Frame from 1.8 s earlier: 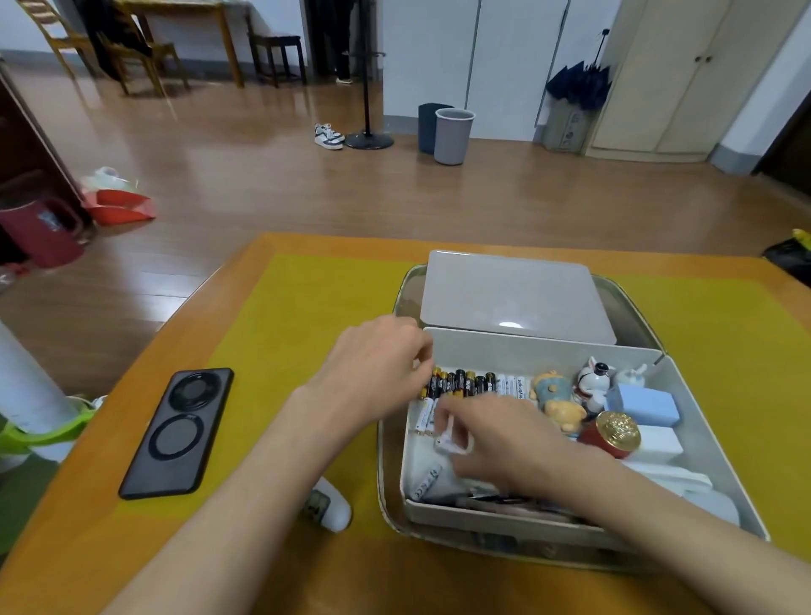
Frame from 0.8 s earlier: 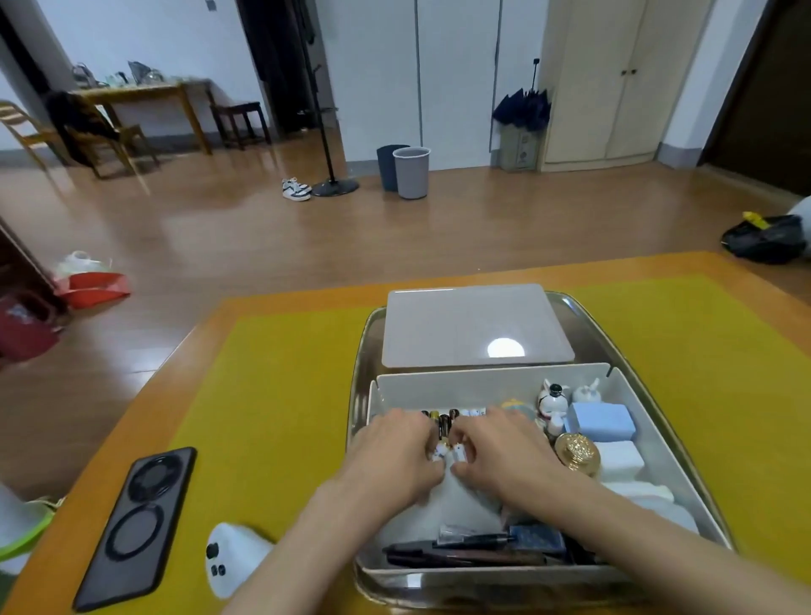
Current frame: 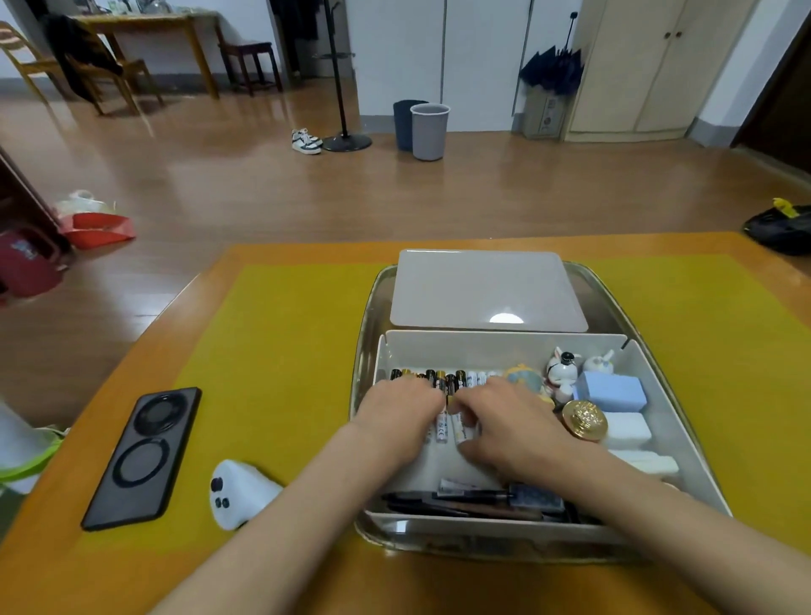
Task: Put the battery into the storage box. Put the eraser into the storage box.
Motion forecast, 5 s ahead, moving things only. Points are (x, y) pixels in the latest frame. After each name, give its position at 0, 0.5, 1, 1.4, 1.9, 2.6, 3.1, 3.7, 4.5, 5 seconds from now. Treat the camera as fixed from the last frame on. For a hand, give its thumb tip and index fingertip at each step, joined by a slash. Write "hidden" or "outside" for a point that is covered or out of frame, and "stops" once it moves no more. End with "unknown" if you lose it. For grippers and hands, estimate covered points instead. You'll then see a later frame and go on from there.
white battery: (455, 486) (449, 484) (468, 393) (460, 405) (469, 433) hidden hidden hidden hidden hidden
small round clear container: (493, 451) (493, 451) (493, 451) (493, 451) (494, 443) (496, 434) (493, 433) (492, 418) stops
green-sleeved eraser: (522, 472) (522, 472) (522, 472) (522, 472) (522, 472) (522, 472) (522, 472) (522, 472) (522, 472) (517, 446)
left hand: (421, 410)/(433, 405) (399, 370)/(404, 368) (399, 411)/(415, 398) (398, 405)/(407, 397) (406, 417)/(408, 410) (472, 433)/(468, 404) (458, 438)/(450, 412) (461, 433)/(450, 409) (466, 428)/(458, 407) (516, 457)/(501, 443)
right hand: (459, 439)/(459, 417) (451, 464)/(444, 458) (474, 404)/(478, 395) (459, 408)/(458, 395) (472, 445)/(462, 408) (487, 448)/(483, 395) (488, 452)/(486, 410) (479, 425)/(492, 400) (520, 426)/(523, 410) (556, 469)/(561, 465)

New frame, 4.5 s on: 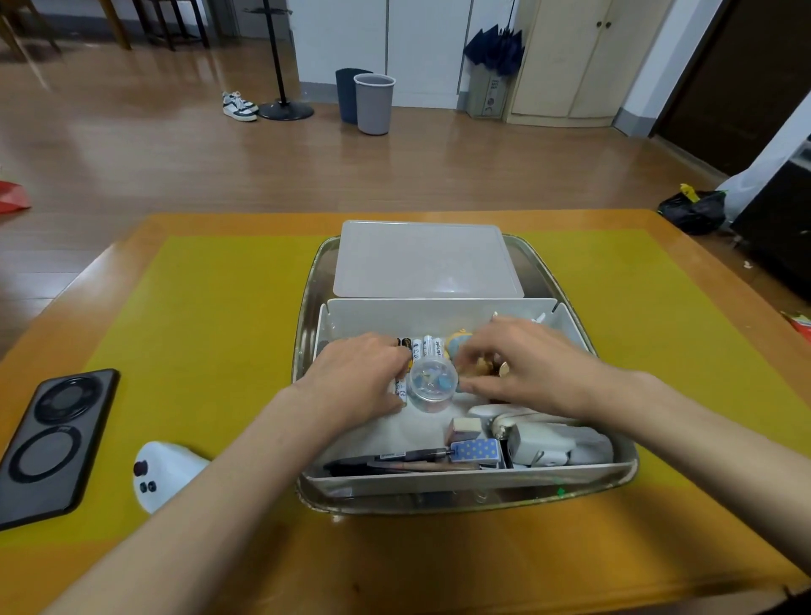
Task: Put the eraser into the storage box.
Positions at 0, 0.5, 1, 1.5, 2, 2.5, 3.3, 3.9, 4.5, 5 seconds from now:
green-sleeved eraser: (464, 430) (457, 405) (391, 413) (405, 420) (407, 395) (418, 387) (500, 376) (574, 364) (480, 369) (452, 378)
blue dotted eraser: (475, 451) (475, 451) (468, 448) (464, 373) (476, 389) (467, 403) stops
white and gray stapler: (558, 446) (558, 446) (558, 446) (558, 446) (558, 446) (558, 446) (558, 446) (572, 447) (407, 383) (382, 413)
clear pen with black grip: (405, 455) (405, 455) (405, 455) (405, 455) (405, 455) (405, 455) (428, 445) (418, 443) (406, 441) (406, 441)
left hand: (410, 392)/(402, 372) (457, 414)/(443, 403) (393, 397)/(394, 393) (402, 395)/(412, 401) (398, 375)/(423, 369) (419, 384)/(420, 371) (426, 439)/(416, 427) (546, 458)/(540, 428) (371, 393)/(373, 375) (342, 413)/(342, 401)
right hand: (460, 385)/(463, 370) (492, 421)/(497, 418) (480, 441)/(490, 430) (474, 388)/(486, 385) (490, 387)/(481, 375) (459, 379)/(459, 356) (500, 385)/(517, 380) (578, 369)/(586, 371) (486, 378)/(491, 366) (460, 386)/(465, 377)

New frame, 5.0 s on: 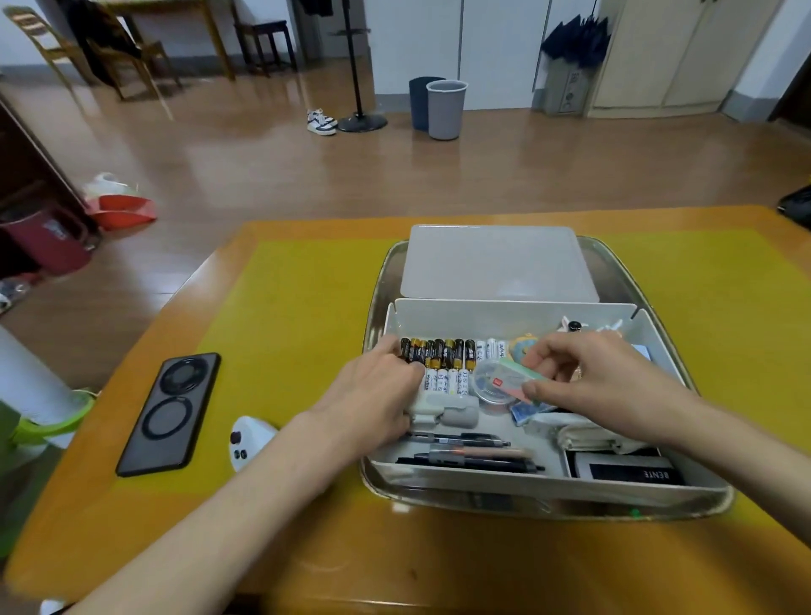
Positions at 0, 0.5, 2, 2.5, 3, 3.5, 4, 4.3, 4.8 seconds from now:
green-sleeved eraser: (514, 380) (499, 410) (485, 414) stops
gray and black pen: (479, 462) (479, 462) (461, 455) (479, 438) (453, 433) (497, 424) (478, 432) (449, 428) (466, 418)
left hand: (405, 406)/(405, 395) (417, 415)/(426, 391) (448, 447)/(438, 441) (432, 443)/(433, 433) (421, 440)/(429, 427) (437, 448)/(435, 444) (420, 439)/(417, 440) (433, 434)/(422, 429) (443, 413)/(435, 410)
right hand: (523, 389)/(528, 380) (493, 409)/(512, 402) (495, 463)/(503, 440) (514, 432)/(521, 430) (460, 438)/(462, 427) (515, 428)/(519, 425) (498, 425)/(499, 423) (468, 428)/(468, 426) (507, 420)/(511, 411)

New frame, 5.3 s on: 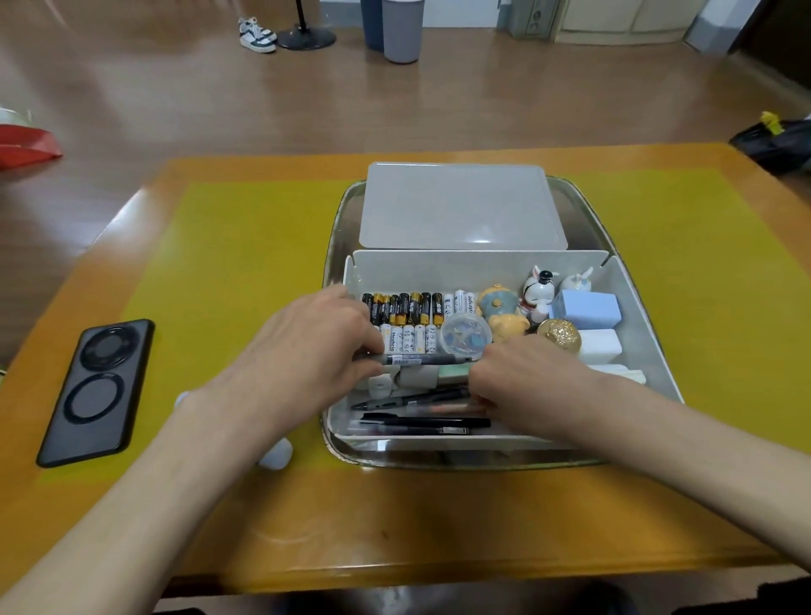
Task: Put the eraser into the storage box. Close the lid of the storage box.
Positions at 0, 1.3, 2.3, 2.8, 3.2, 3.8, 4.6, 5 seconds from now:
pink pen: (441, 408) (488, 370) (423, 395) stops
gray and black pen: (416, 360) (446, 396) (432, 405) stops
clear pen with black grip: (416, 399) (432, 410) stops
left hand: (392, 362)/(385, 351) (429, 409)/(421, 391) (399, 390)/(396, 383) (390, 371)/(393, 380) (410, 381)/(409, 380) (345, 359)/(342, 382) (355, 210)/(357, 221) (372, 212)/(365, 212)
right hand: (492, 390)/(491, 397) (514, 376)/(510, 371) (445, 398)/(460, 391) (465, 402)/(466, 390) (507, 366)/(529, 378) (656, 330)/(674, 358) (594, 198)/(594, 219) (537, 206)/(543, 209)

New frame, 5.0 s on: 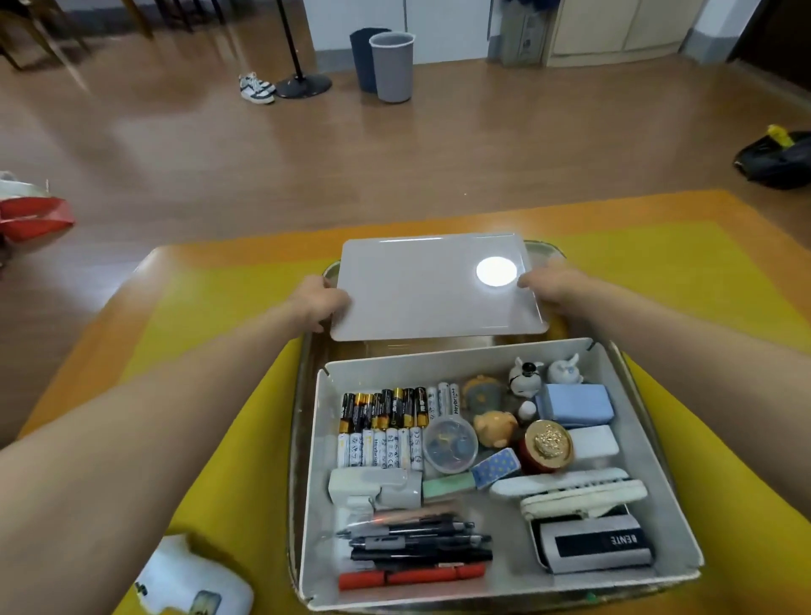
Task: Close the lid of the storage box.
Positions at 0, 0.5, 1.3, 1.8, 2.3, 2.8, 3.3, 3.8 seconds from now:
gray storage box lid: (437, 287) (440, 250) (478, 332) (499, 468) (488, 467) (473, 457) (483, 452) (476, 468)
left hand: (346, 301)/(340, 299) (339, 265)/(333, 265) (276, 330)/(281, 337) (316, 463)/(318, 466) (323, 478)/(329, 468) (305, 468)/(307, 439) (311, 467)/(319, 436) (313, 486)/(332, 481)
right hand: (518, 282)/(526, 282) (538, 261)/(548, 257) (663, 309)/(647, 313) (670, 449)/(645, 436) (653, 441)/(629, 414) (638, 436)/(617, 418) (654, 432)/(638, 409) (649, 441)/(640, 416)

